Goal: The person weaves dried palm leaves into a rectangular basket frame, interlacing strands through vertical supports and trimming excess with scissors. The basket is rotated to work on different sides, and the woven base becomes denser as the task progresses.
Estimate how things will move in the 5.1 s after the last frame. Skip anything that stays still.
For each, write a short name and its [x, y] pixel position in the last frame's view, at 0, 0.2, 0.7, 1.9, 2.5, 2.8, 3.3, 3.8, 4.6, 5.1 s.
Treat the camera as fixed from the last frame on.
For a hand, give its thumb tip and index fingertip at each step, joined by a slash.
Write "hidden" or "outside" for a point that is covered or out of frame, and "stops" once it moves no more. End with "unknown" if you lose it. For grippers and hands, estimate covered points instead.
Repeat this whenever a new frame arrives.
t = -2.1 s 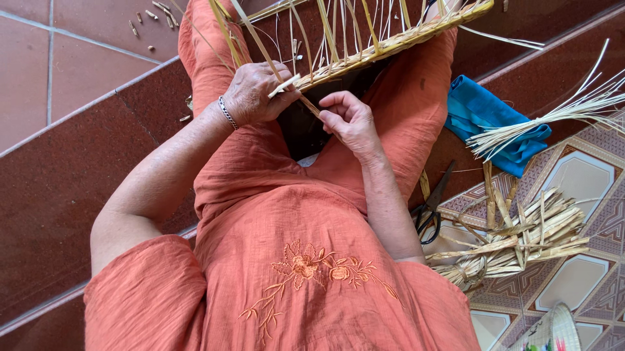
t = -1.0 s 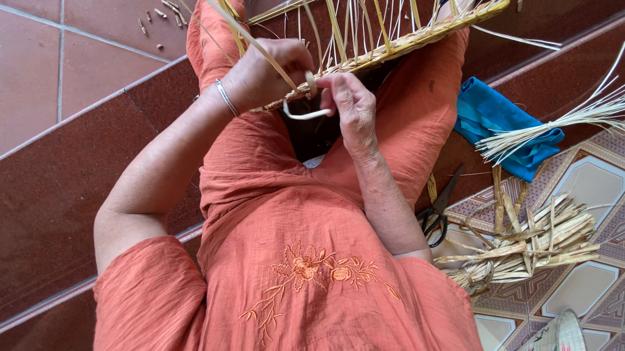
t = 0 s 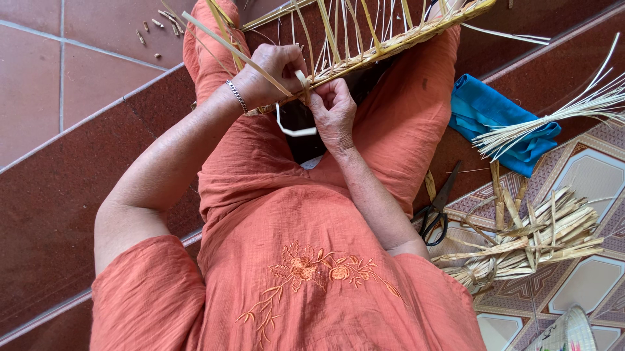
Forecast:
yellow rectangular basket frame: [348, 33] [347, 31] [347, 34] [347, 30] [348, 17] outside outside stops
dried palm leaf strand: [303, 82] [297, 83] [321, 97] [318, 94] [311, 71] [310, 66] [301, 48] [300, 61] [308, 65] [316, 62]
left hand: [307, 80]/[300, 73] [301, 81]/[305, 72] [298, 85]/[306, 77] [304, 96]/[301, 90] [275, 86]/[300, 59] [316, 70]/[318, 62] [311, 11]/[313, 18] [289, 0]/outside [319, 32]/[316, 29] [314, 47]/[325, 45]
right hand: [305, 84]/[316, 86] [307, 89]/[315, 87] [335, 99]/[337, 99] [328, 97]/[328, 102] [318, 79]/[313, 73] [321, 67]/[306, 65] [315, 66]/[318, 44] [311, 59]/[309, 52] [313, 56]/[323, 57] [311, 56]/[322, 57]

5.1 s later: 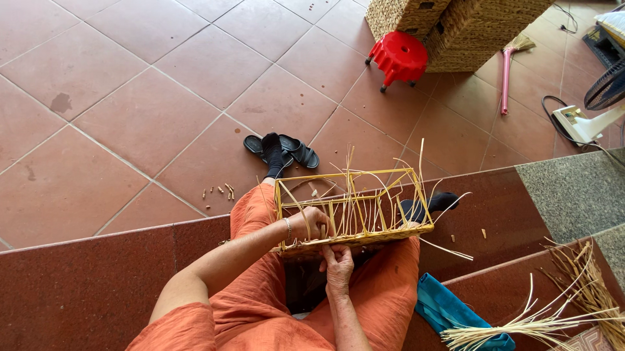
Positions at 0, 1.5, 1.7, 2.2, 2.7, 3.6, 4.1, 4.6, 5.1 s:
dried palm leaf strand: [325, 243] [324, 244] [322, 249] [329, 250] [326, 251] [328, 258] [331, 242] [317, 221] [317, 224]
left hand: [326, 234]/[332, 235] [323, 237]/[323, 236] [326, 240]/[335, 239] [331, 231]/[328, 233] [327, 236]/[323, 241] [326, 238]/[325, 241] [332, 243]/[336, 239] [322, 226]/[325, 210] [321, 226]/[323, 222]
right hand: [324, 238]/[330, 240] [323, 242]/[323, 246] [323, 251]/[319, 255] [321, 255]/[332, 239] [329, 249]/[336, 255] [331, 259]/[334, 265] [335, 233]/[331, 241] [327, 247]/[331, 251] [328, 242]/[332, 250]

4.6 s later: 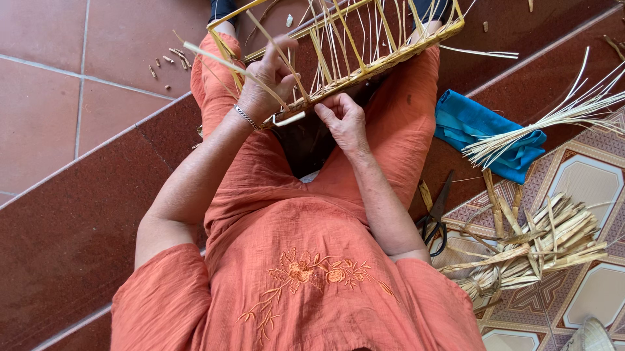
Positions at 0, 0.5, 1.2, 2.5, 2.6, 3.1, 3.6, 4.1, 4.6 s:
dried palm leaf strand: [288, 66] [291, 70] [294, 78] [322, 109] [323, 110] [320, 105] [325, 93] [301, 79] [293, 71]
left hand: [297, 71]/[294, 45] [296, 71]/[297, 66] [311, 94]/[304, 89] [300, 103]/[313, 98] [298, 106]/[314, 99] [312, 112]/[312, 98] [305, 105]/[321, 87] [320, 73]/[317, 70] [308, 75]/[320, 64]
right hand: [313, 99]/[319, 101] [312, 93]/[320, 100] [311, 94]/[319, 102] [334, 111]/[338, 111] [335, 113]/[340, 109] [323, 104]/[335, 109] [333, 93]/[327, 92] [349, 91]/[343, 94] [326, 95]/[333, 97]

